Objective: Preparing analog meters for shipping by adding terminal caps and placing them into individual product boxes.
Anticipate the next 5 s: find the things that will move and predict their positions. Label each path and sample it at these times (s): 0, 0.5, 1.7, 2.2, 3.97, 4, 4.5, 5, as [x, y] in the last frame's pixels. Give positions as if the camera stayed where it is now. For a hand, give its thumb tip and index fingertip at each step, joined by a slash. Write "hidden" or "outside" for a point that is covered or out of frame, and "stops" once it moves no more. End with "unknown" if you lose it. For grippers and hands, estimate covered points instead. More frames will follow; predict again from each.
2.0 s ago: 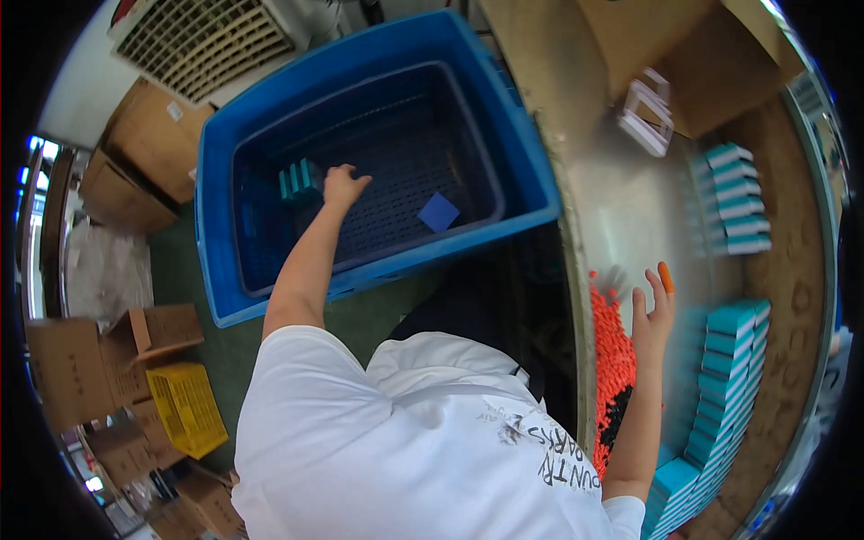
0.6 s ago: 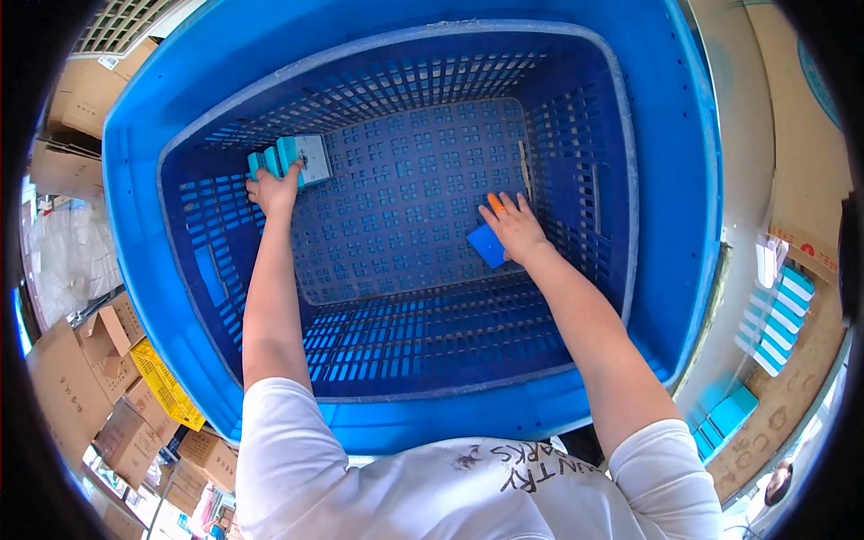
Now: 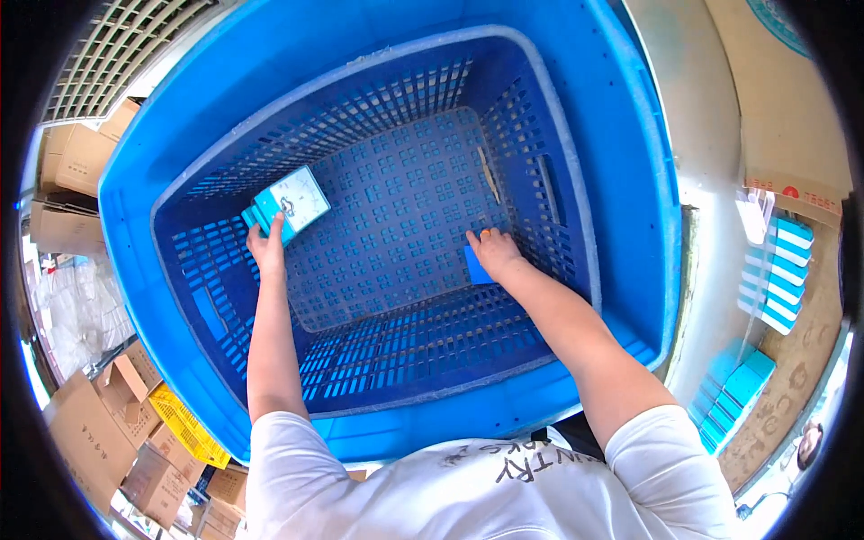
teal analog meter: [294, 201] [316, 200] [767, 439] [761, 415] [699, 452] [698, 449] [682, 455] [683, 461]
teal analog meter: [262, 215] hidden [734, 421] hidden [699, 433] [698, 431] [692, 437] [692, 437]
teal analog meter: [250, 219] hidden [733, 415] hidden [712, 430] [711, 426] [714, 397] [709, 427]
dark blue analog meter: [479, 265] [476, 259] [715, 463] [695, 392] stops
left hand: [278, 214]/[264, 222] [285, 218]/[291, 208] [747, 446]/[756, 393] [762, 407]/[764, 380] [702, 427]/[717, 402] [703, 420]/[717, 395] [700, 393]/[721, 378] [681, 429]/[685, 427]
right hand: [485, 257]/[479, 240] [487, 261]/[484, 247] [687, 457]/[714, 457] [688, 425]/[704, 420] [691, 447]/[700, 453] [688, 446]/[699, 451] [681, 435]/[692, 441] [669, 451]/[672, 449]

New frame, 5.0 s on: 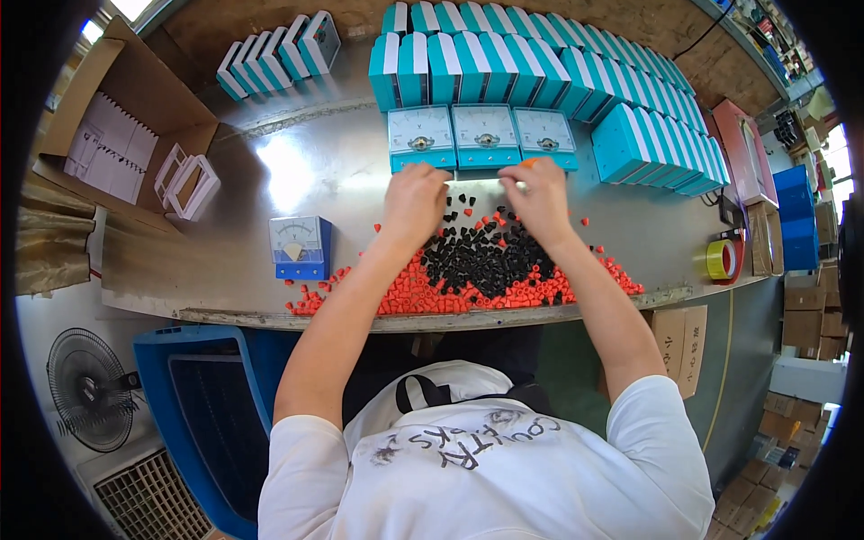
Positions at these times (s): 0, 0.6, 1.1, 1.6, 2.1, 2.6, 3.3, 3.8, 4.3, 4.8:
left hand: [442, 183]/[443, 172] [450, 183]/[443, 183] [396, 166]/[395, 160] [402, 166]/[391, 169] [402, 168]/[403, 161] [452, 199]/[452, 192] [466, 165]/[463, 162] [471, 168]/[462, 164] [470, 166]/[475, 157] [472, 168]/[475, 160]
right hand: [504, 181]/[506, 171] [520, 172]/[522, 169] [536, 162]/[534, 161] [534, 163]/[536, 164] [530, 162]/[539, 164] [527, 154]/[543, 161] [548, 178]/[551, 177] [547, 165]/[549, 161] [548, 162]/[548, 159] [556, 190]/[560, 194]

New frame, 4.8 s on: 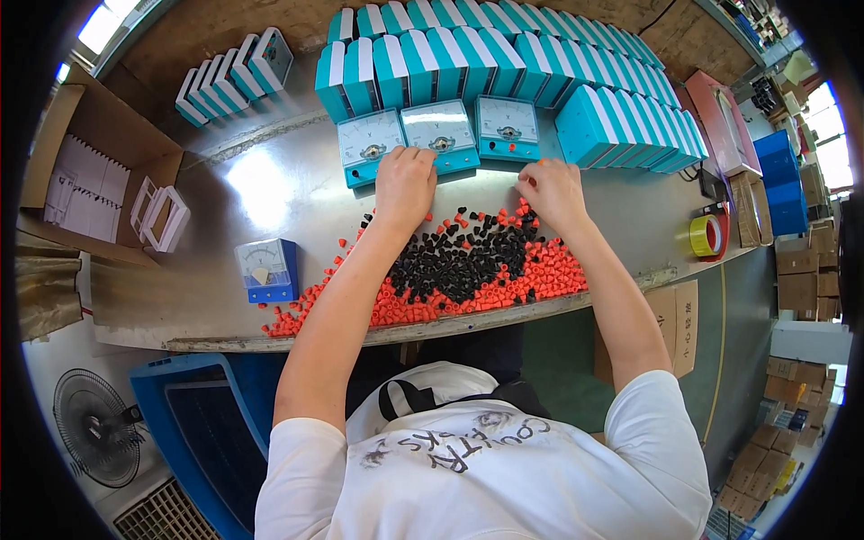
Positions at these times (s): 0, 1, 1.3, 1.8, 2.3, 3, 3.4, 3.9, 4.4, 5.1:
left hand: [431, 169]/[433, 161] [452, 195]/[459, 187] [456, 220]/[454, 215] [377, 171]/[372, 166] [387, 172]/[380, 170] [383, 204]/[382, 201] [389, 162]/[389, 155] [401, 165]/[394, 161] stops
right hand: [521, 182]/[527, 185] [530, 151]/[539, 156] [531, 192]/[534, 195] [481, 157]/[481, 155] [467, 158]/[474, 159] [437, 204]/[436, 203] [454, 160]/[455, 157] [445, 161]/[457, 156] [460, 162]/[482, 123] [453, 177]/[467, 127]

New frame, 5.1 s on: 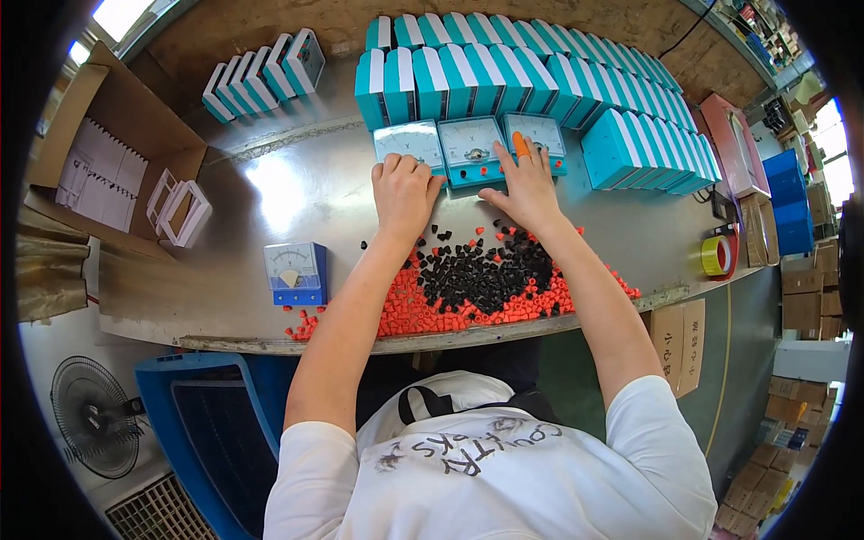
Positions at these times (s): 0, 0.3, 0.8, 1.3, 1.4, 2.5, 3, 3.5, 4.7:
teal analog meter: [410, 154] [410, 154] [410, 154] [410, 154] [410, 154] [410, 154] [410, 154] [437, 176] [425, 166]
left hand: [441, 180]/[429, 179] [442, 183]/[436, 180] [406, 150]/[394, 133] [495, 156]/[497, 123] [513, 163]/[520, 137] [509, 157]/[517, 137] [443, 169]/[449, 139] [441, 167]/[434, 139] [453, 199]/[448, 192]
right hand: [484, 192]/[500, 144] [485, 195]/[500, 145] [485, 188]/[498, 146] [549, 172]/[573, 153] [567, 171]/[578, 167] [460, 206]/[483, 182] [388, 241]/[409, 208] [434, 221]/[436, 204] [524, 174]/[532, 171]

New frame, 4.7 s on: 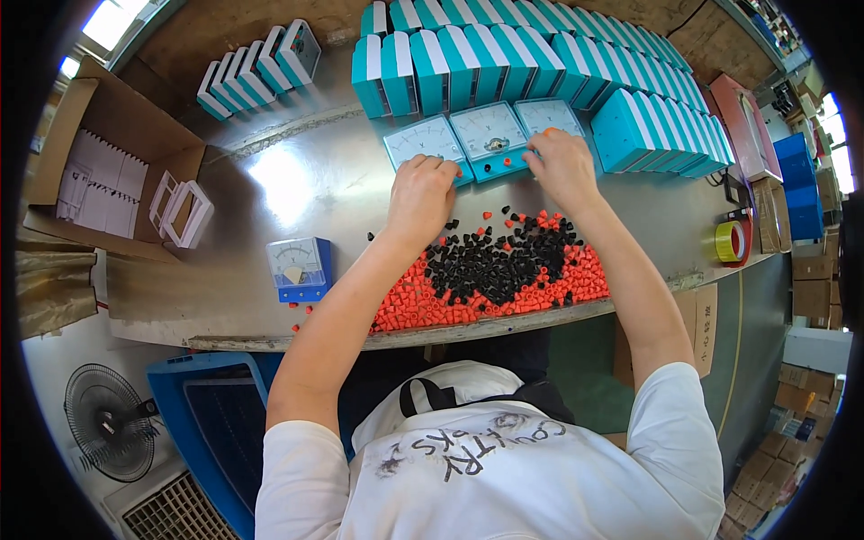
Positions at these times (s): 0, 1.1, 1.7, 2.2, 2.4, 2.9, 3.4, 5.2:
teal analog meter: [551, 127] [529, 139] stops
teal analog meter: [427, 153] [397, 162] stops
white plastic frame: [185, 213] [183, 214] [233, 171] [473, 122] [529, 148] [542, 145] stops
left hand: [458, 185]/[452, 178] [203, 214]/[194, 199] [249, 192]/[248, 183] [441, 164]/[454, 158] [457, 151]/[473, 139] [289, 174]/[281, 160] [466, 168]/[464, 157] [343, 158]/[348, 132]
right hand: [531, 157]/[540, 154] [566, 169]/[564, 158] [574, 166]/[573, 158] [557, 130]/[559, 118] [526, 128]/[518, 105] [532, 119]/[529, 107] [547, 163]/[546, 163] [524, 113]/[526, 108]

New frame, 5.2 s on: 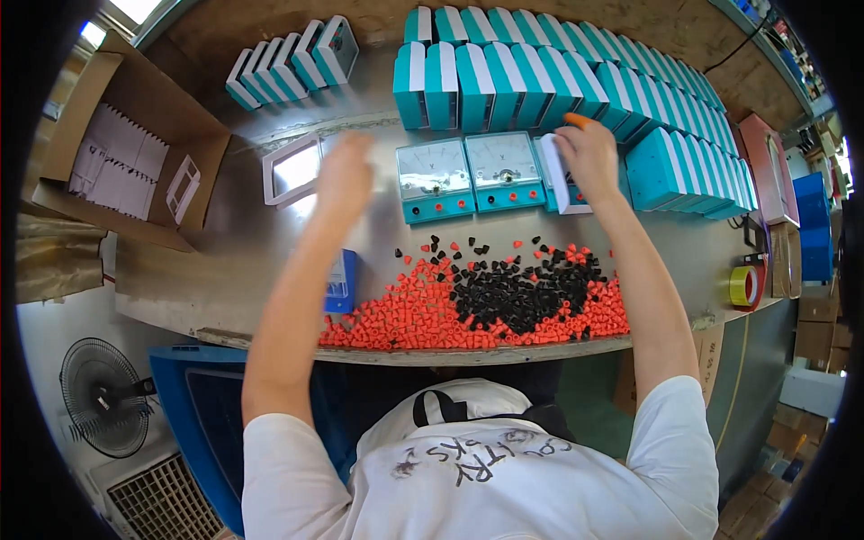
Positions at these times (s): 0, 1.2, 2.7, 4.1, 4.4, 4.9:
teal analog meter: [435, 181] [435, 181] [435, 181] [420, 185] [437, 209] [408, 157]
white plastic frame: [294, 170] [488, 176] [514, 175] stops
white plastic frame: [182, 189] [179, 184] [422, 191] [420, 204] [439, 231] [418, 163]
left hand: [369, 169]/[376, 143] [190, 203]/[182, 196] [428, 186]/[391, 155] [389, 191]/[377, 137] [398, 199]/[391, 143] [410, 154]/[377, 111]
right hand: [555, 139]/[557, 134] [489, 145]/[485, 137] [440, 154]/[436, 147] [454, 166]/[458, 122] [477, 168]/[451, 143] [488, 205]/[509, 144]

